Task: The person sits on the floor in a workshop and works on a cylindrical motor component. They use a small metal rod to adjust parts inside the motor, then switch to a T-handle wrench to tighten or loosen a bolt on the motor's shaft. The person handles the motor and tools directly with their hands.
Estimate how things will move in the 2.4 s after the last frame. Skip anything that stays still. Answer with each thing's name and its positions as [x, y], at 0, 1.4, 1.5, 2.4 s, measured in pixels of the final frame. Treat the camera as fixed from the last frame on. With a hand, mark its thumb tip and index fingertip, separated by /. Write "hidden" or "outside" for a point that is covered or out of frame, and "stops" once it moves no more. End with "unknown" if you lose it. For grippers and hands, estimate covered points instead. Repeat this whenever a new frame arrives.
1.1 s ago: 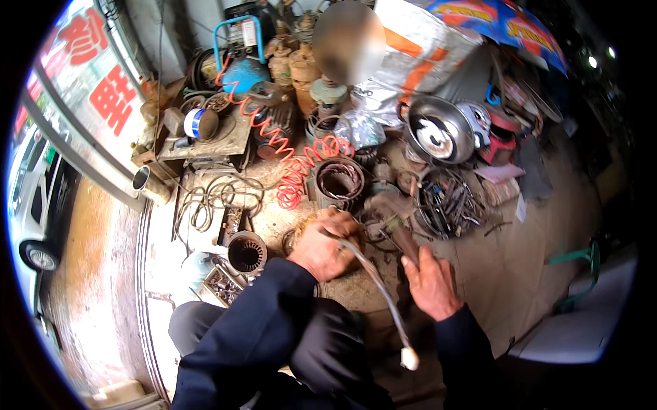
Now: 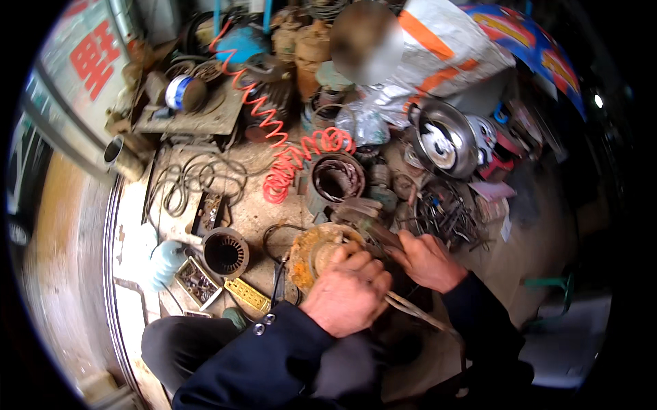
hammer with dark handle: [368, 223] [381, 318] [385, 322] [350, 363]
bent metal rod with pale tip: [421, 315] [298, 254] [304, 250] [200, 141]
rusty yellow cylindrical motor: [320, 258] [353, 280] [361, 283] [332, 256]
left hand: [380, 303]/[380, 283] [357, 254]/[369, 244] [359, 254]/[371, 243] [286, 188]/[295, 188]
right hand: [396, 244]/[409, 240] [386, 346]/[389, 348] [385, 347]/[387, 349] [347, 374]/[345, 372]

